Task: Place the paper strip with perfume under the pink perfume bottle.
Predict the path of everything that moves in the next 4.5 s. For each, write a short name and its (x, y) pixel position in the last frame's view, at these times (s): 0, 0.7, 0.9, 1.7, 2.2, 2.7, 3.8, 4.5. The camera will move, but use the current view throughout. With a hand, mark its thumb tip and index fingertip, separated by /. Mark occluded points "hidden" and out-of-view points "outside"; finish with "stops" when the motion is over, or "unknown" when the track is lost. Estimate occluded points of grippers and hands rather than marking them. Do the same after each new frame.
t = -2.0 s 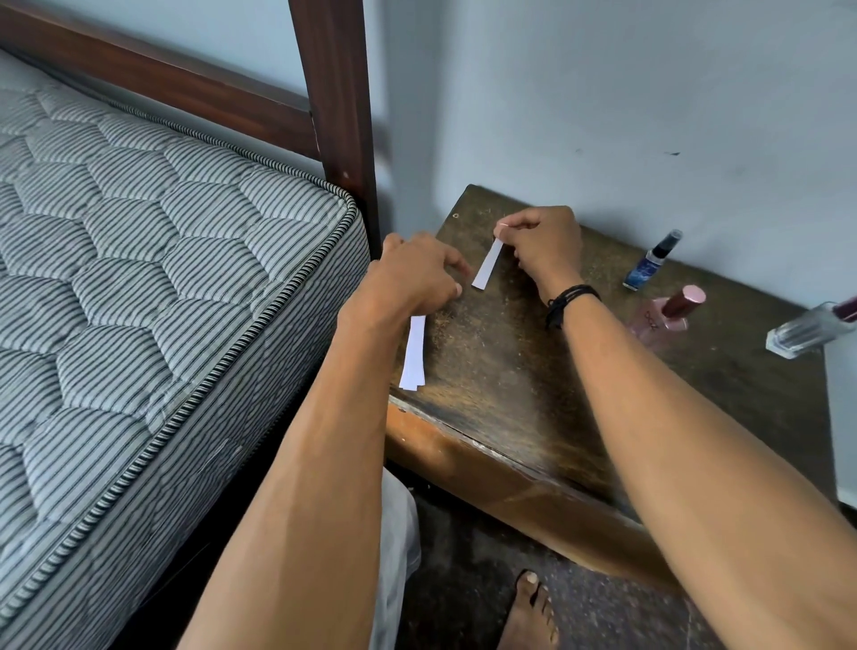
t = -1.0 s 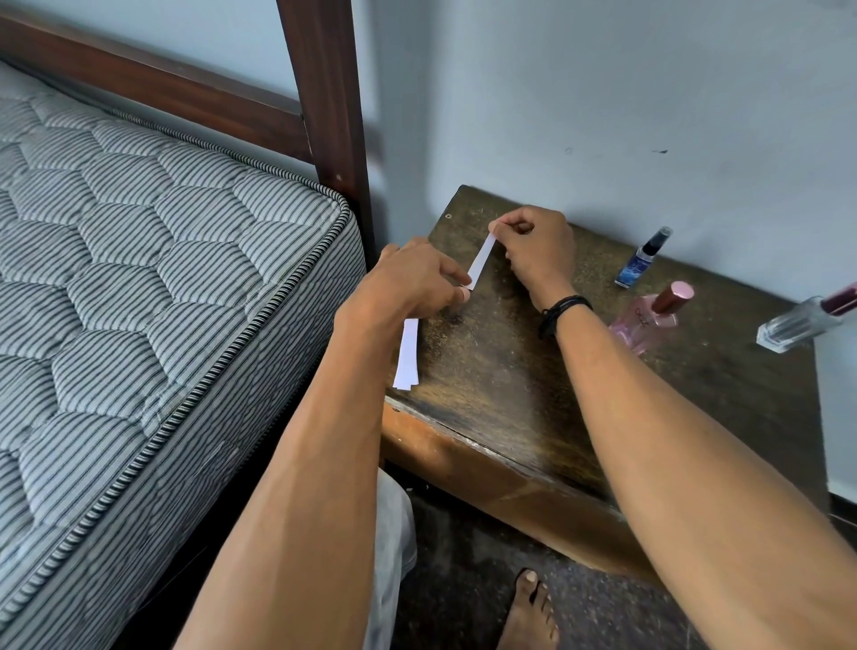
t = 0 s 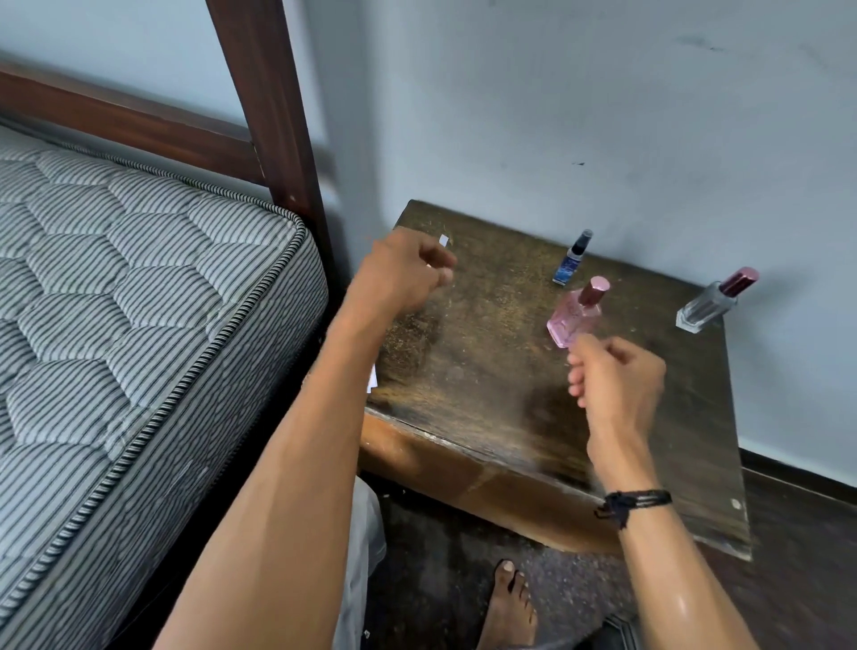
pink perfume bottle: (576, 314) (571, 311) (559, 311) (462, 215) (450, 213) stops
left hand: (449, 276)/(456, 263) (514, 322)/(538, 305) (506, 322)/(533, 312) (422, 248)/(450, 221) (417, 255)/(440, 220) (415, 255)/(438, 221) (397, 250)/(414, 215) (379, 255)/(394, 239)
right hand: (576, 343)/(570, 359) (555, 324)/(570, 318) (545, 327)/(559, 309) (458, 235)/(463, 218) (450, 235)/(453, 213) (450, 235)/(451, 210) (438, 235)/(466, 212) (454, 325)/(452, 313)

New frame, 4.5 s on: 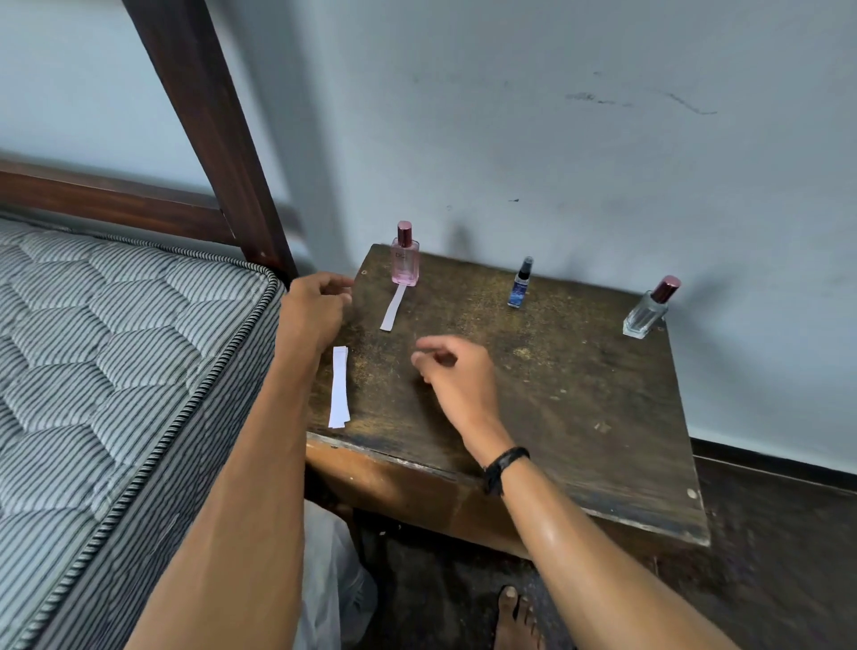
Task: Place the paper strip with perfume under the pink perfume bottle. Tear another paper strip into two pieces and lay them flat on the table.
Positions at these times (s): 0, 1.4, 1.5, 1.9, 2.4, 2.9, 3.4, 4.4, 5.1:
left hand: (344, 299)/(357, 283) (333, 363)/(338, 346) stops
right hand: (417, 355)/(415, 344) (329, 418)/(338, 381) (328, 416)/(339, 382) (341, 399)/(339, 384) (333, 412)/(336, 388) (338, 394)/(339, 384) (347, 395)/(342, 380) (357, 395)/(353, 381) (359, 391)/(355, 383)

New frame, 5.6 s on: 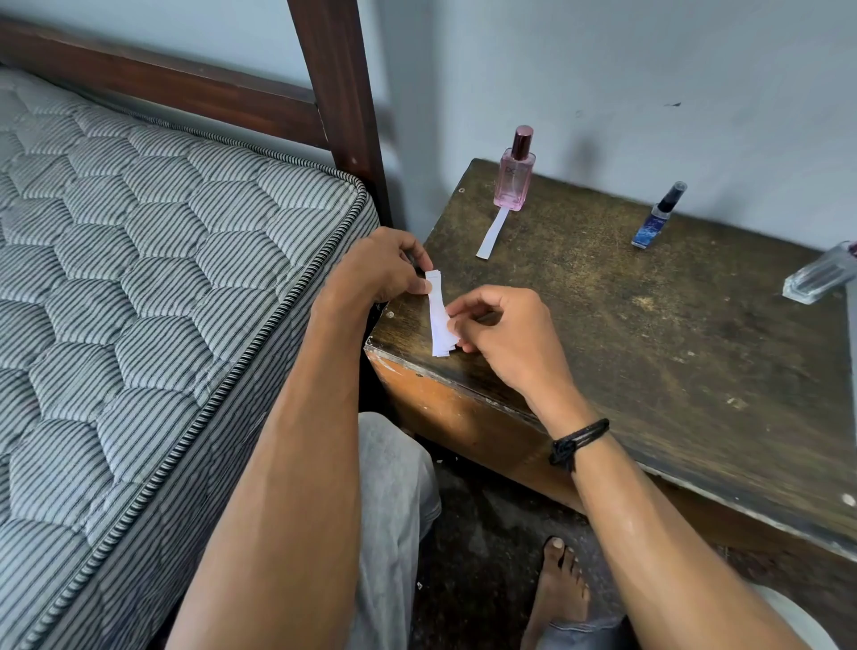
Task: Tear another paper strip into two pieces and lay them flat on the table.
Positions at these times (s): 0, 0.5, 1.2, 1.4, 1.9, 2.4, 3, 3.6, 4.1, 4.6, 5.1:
right hand: (457, 323)/(449, 319) (464, 316)/(450, 309) (453, 338)/(440, 303) (438, 359)/(431, 320) (444, 323)/(444, 326) (453, 320)/(456, 319) (454, 322)/(463, 320) (457, 323)/(481, 328) (475, 311)/(480, 303) (478, 300)/(475, 308) (461, 370)/(452, 334)

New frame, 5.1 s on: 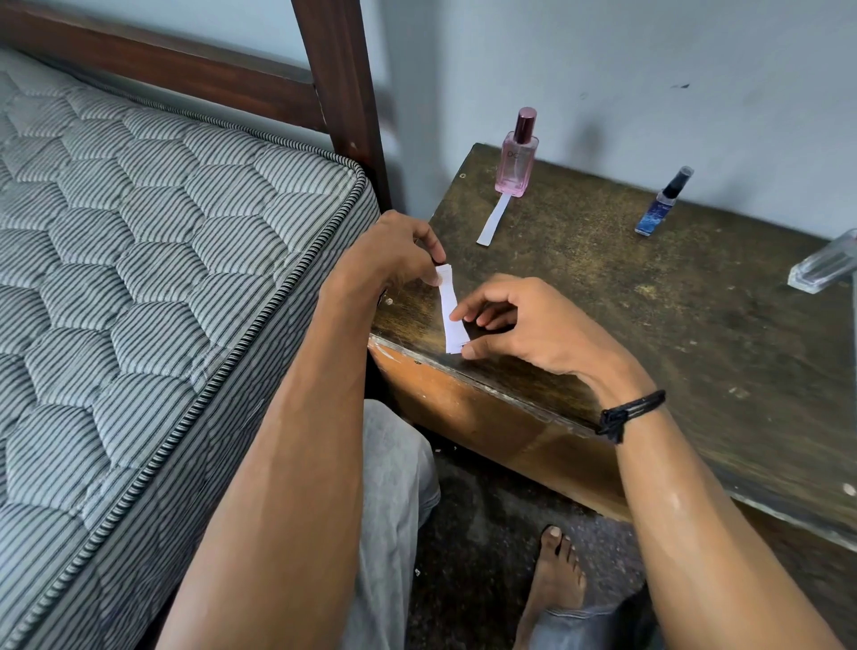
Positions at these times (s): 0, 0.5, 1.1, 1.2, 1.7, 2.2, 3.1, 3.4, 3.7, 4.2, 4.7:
bunch of white paper strips: (450, 310) (450, 310) (460, 310) (465, 310) (461, 307) (462, 305) (467, 301) (471, 302) stops
white paper strip: hidden hidden (490, 274) (494, 272) (495, 266) (501, 263) (501, 265) stops
left hand: (442, 280)/(443, 261) (441, 279)/(444, 260) (443, 282)/(452, 247) (454, 288)/(464, 249) (468, 283)/(471, 271) (470, 267)/(466, 266) (459, 272)/(467, 250) (462, 272)/(471, 251) (460, 274)/(474, 254) (458, 275)/(476, 253) (460, 275)/(482, 254)
right hand: (460, 358)/(451, 321) (458, 321)/(457, 321) (498, 280)/(507, 261) (503, 278)/(504, 252) (511, 264)/(507, 261) (533, 257)/(528, 263) (520, 269)/(517, 270) (523, 270)/(519, 271) (526, 275)/(520, 274) stops

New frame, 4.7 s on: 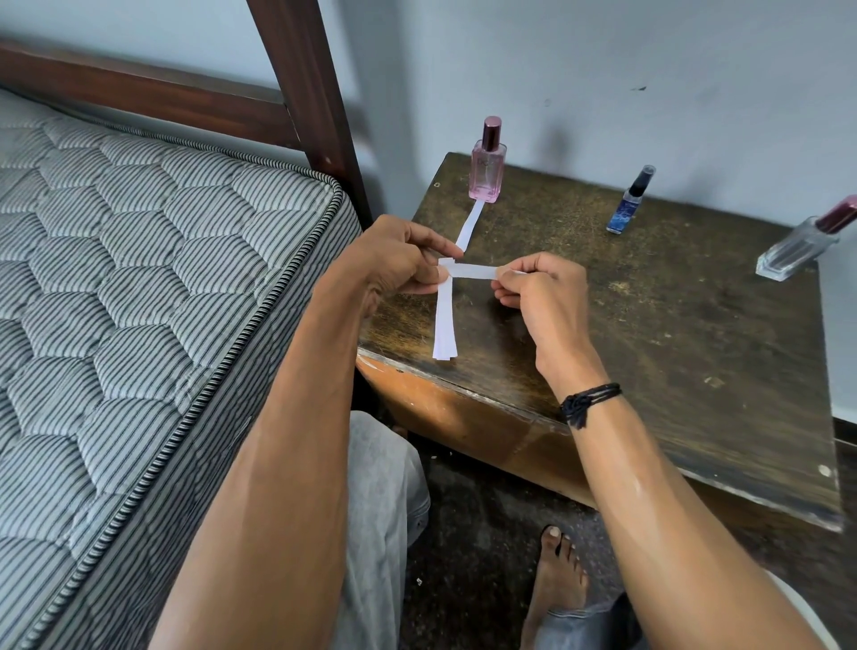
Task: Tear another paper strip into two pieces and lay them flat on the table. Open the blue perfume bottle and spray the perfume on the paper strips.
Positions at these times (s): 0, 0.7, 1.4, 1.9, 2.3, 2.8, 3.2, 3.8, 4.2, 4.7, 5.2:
bunch of white paper strips: (443, 311) (415, 310) (410, 307) (432, 292) stops
white paper strip: (482, 272) (522, 256) (534, 285) (524, 301) (527, 311) (527, 310) (527, 312) (542, 310) stops
left hand: (437, 283)/(457, 261) (412, 282)/(426, 267) (408, 272)/(418, 257) (495, 283)/(503, 267) (516, 301)/(520, 271) (520, 314)/(526, 271) (525, 319)/(531, 271) (537, 312)/(548, 270) (541, 267)/(542, 260) (540, 263)/(542, 261) (533, 258)/(538, 258)
right hand: (507, 280)/(497, 279) (543, 268)/(541, 263) (539, 290)/(538, 290) (531, 315)/(528, 314) (551, 333)/(526, 321) (543, 332)/(524, 320) (568, 302)/(552, 292) (587, 285)/(578, 280) (624, 252)/(638, 237) (609, 239)/(657, 212) (617, 205)/(628, 202)

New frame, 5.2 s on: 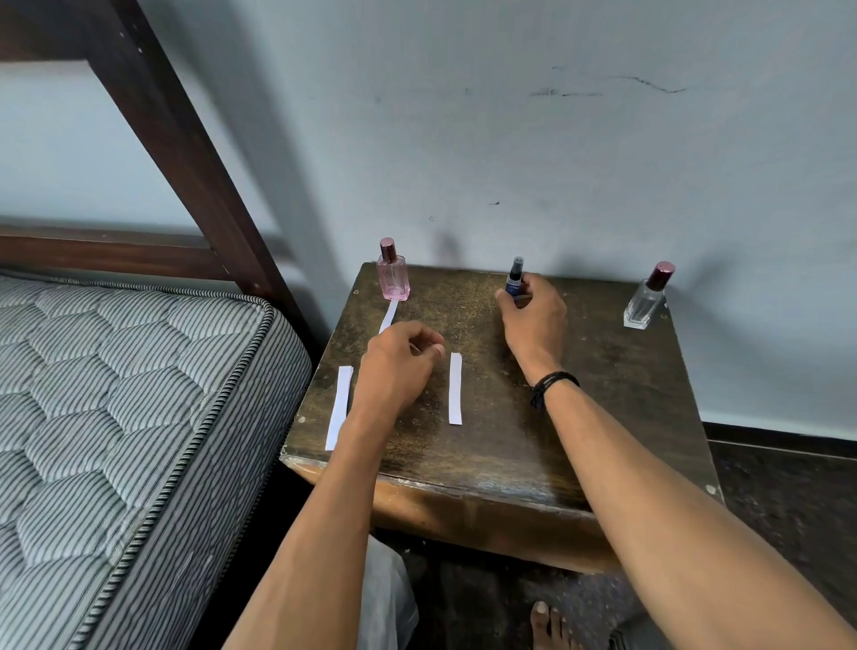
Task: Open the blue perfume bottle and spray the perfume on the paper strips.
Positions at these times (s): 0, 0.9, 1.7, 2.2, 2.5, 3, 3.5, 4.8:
small blue perfume bottle: (516, 285) (474, 374) (468, 363) (498, 381) (487, 374) (494, 362) (499, 358) (503, 366)
small clear bottle cap: (517, 265) (462, 355) (456, 352) (438, 359) (427, 363) (412, 369) hidden hidden
left hand: (438, 346)/(442, 346) (463, 345)/(469, 335) (454, 343)/(459, 345) (388, 338)/(393, 342) (425, 348)/(425, 342) (418, 380)/(426, 356) (456, 362)/(464, 340) (445, 366)/(446, 363)
right hand: (502, 289)/(511, 285) (464, 380)/(465, 379) (465, 367)/(463, 347) (490, 366)/(483, 350) (477, 359)/(473, 342) (488, 353)/(484, 318) (493, 349)/(482, 318) (490, 355)/(485, 326)

